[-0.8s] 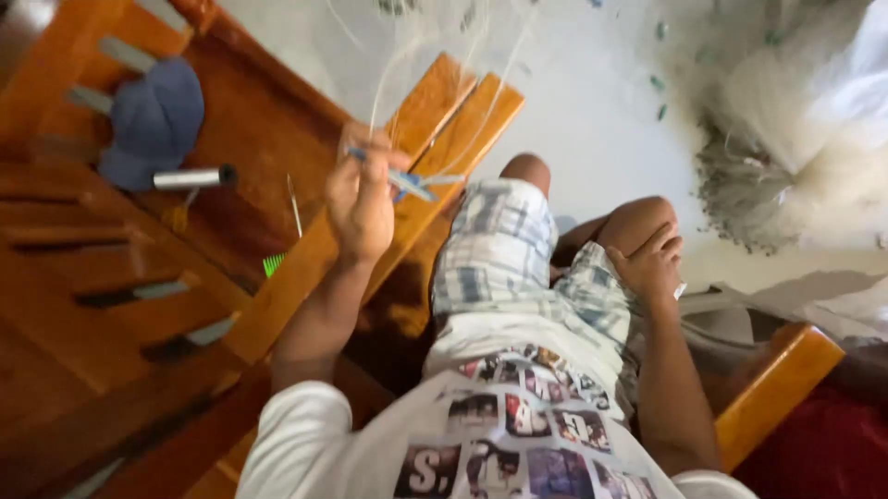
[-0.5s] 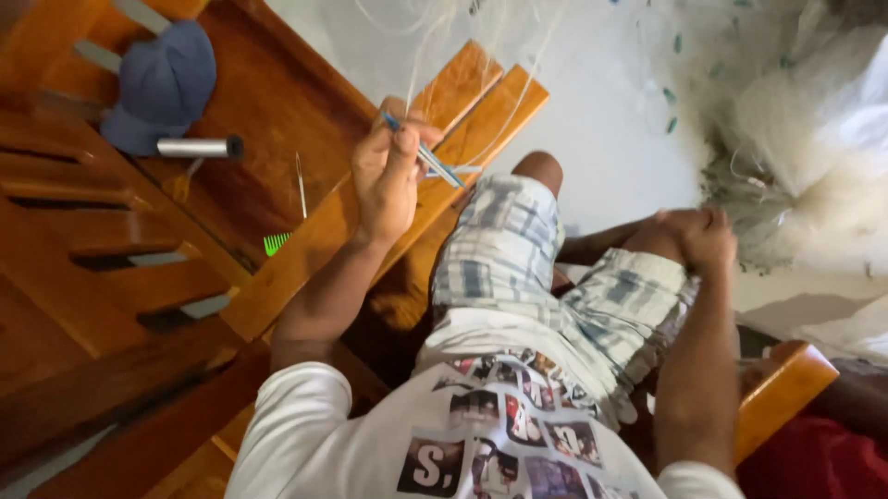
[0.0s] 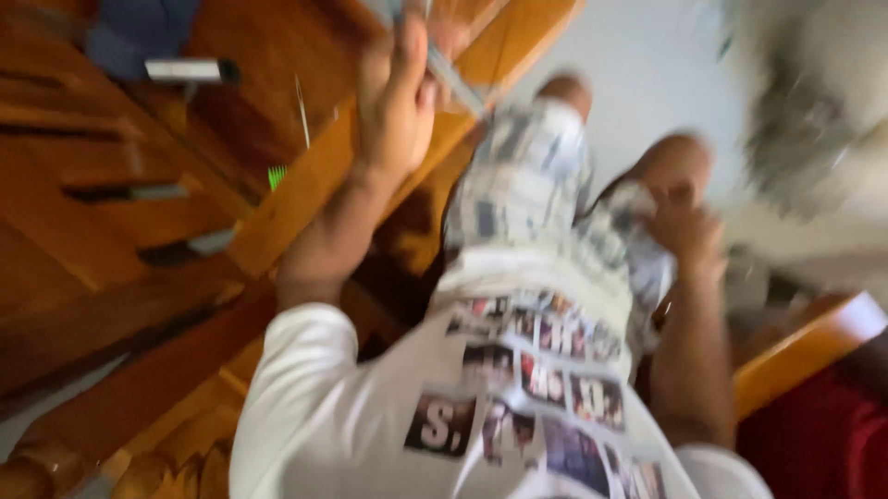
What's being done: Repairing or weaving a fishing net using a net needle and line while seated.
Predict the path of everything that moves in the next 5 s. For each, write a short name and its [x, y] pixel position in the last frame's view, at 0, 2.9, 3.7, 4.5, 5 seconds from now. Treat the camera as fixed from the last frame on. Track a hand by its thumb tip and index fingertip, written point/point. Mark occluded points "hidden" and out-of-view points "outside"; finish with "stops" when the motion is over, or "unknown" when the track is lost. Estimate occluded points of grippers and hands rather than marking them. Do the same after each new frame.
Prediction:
blue net needle: [444, 69] hidden [609, 114] [662, 88] [672, 86]
clear fishing net line: [433, 14] hidden [497, 85] [519, 94] [518, 96]
left hand: [408, 31]/[453, 47] [538, 149]/[536, 125] [479, 95]/[469, 92] [485, 103]/[485, 102] [481, 110]/[484, 108]
right hand: [633, 213]/[655, 188] [665, 58]/[623, 95] [552, 104]/[552, 106] [615, 71]/[633, 104] [628, 66]/[648, 109]

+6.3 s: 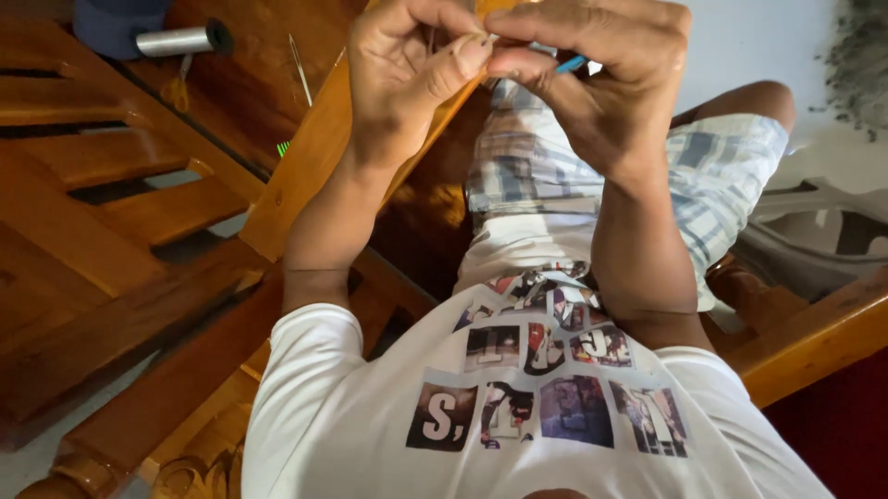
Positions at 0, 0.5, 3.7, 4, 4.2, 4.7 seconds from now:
blue net needle: [569, 64] [593, 21] hidden [499, 55] [455, 63] [477, 161]
clear fishing net line: [490, 39] [495, 81] [459, 71] [452, 71] [462, 65] [487, 48]
left hand: [479, 44]/[473, 36] [445, 38]/[440, 45] [492, 80]/[496, 86] [487, 89]/[489, 76] [459, 87]/[468, 62] [459, 63]/[477, 58]
right hand: [484, 69]/[496, 24] [538, 14]/outside unknown

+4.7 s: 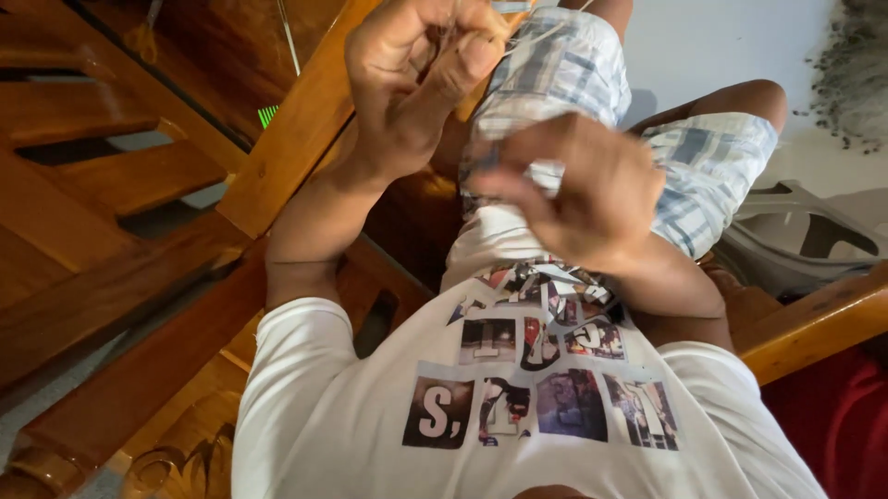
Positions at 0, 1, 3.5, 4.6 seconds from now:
blue net needle: [490, 158] [830, 231] [604, 69] [574, 77]
clear fishing net line: [511, 36] [469, 64] hidden [469, 93]
left hand: [481, 50]/[496, 45] [499, 70]/[511, 68] unknown
right hand: [506, 202]/[538, 167] [789, 236]/[748, 177] [517, 69]/[539, 73] [565, 64]/[566, 74]

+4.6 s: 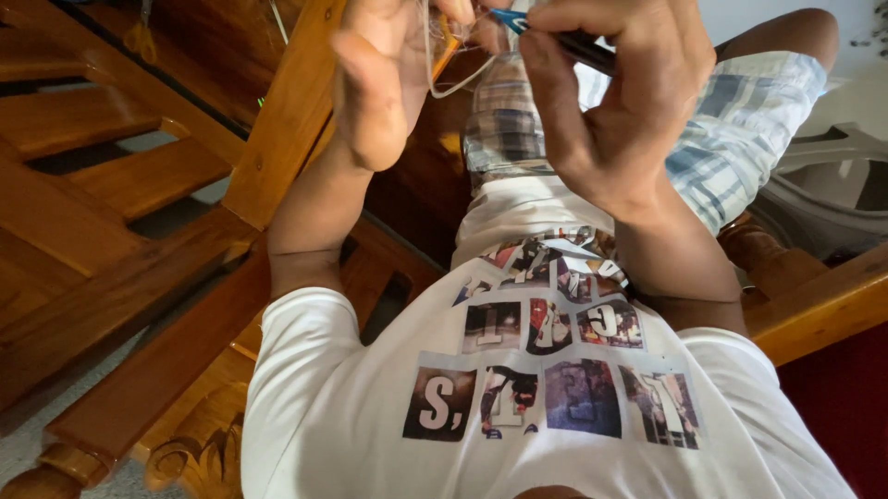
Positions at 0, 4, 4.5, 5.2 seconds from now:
blue net needle: [558, 37] hidden hidden outside
clear fishing net line: [437, 69] outside [392, 23] [391, 38]
left hand: [334, 49]/[461, 34] [440, 44]/[392, 18] [439, 5]/[386, 8] [465, 133]/[403, 26]

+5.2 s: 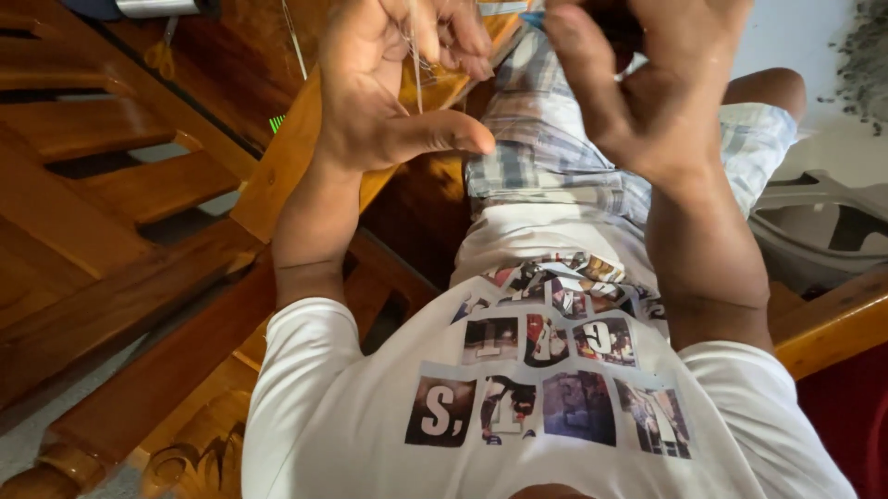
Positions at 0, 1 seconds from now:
blue net needle: [569, 19] [629, 217]
left hand: [478, 149]/[428, 52] [463, 69]/[432, 71]
right hand: [563, 15]/[558, 27] [558, 183]/[601, 127]

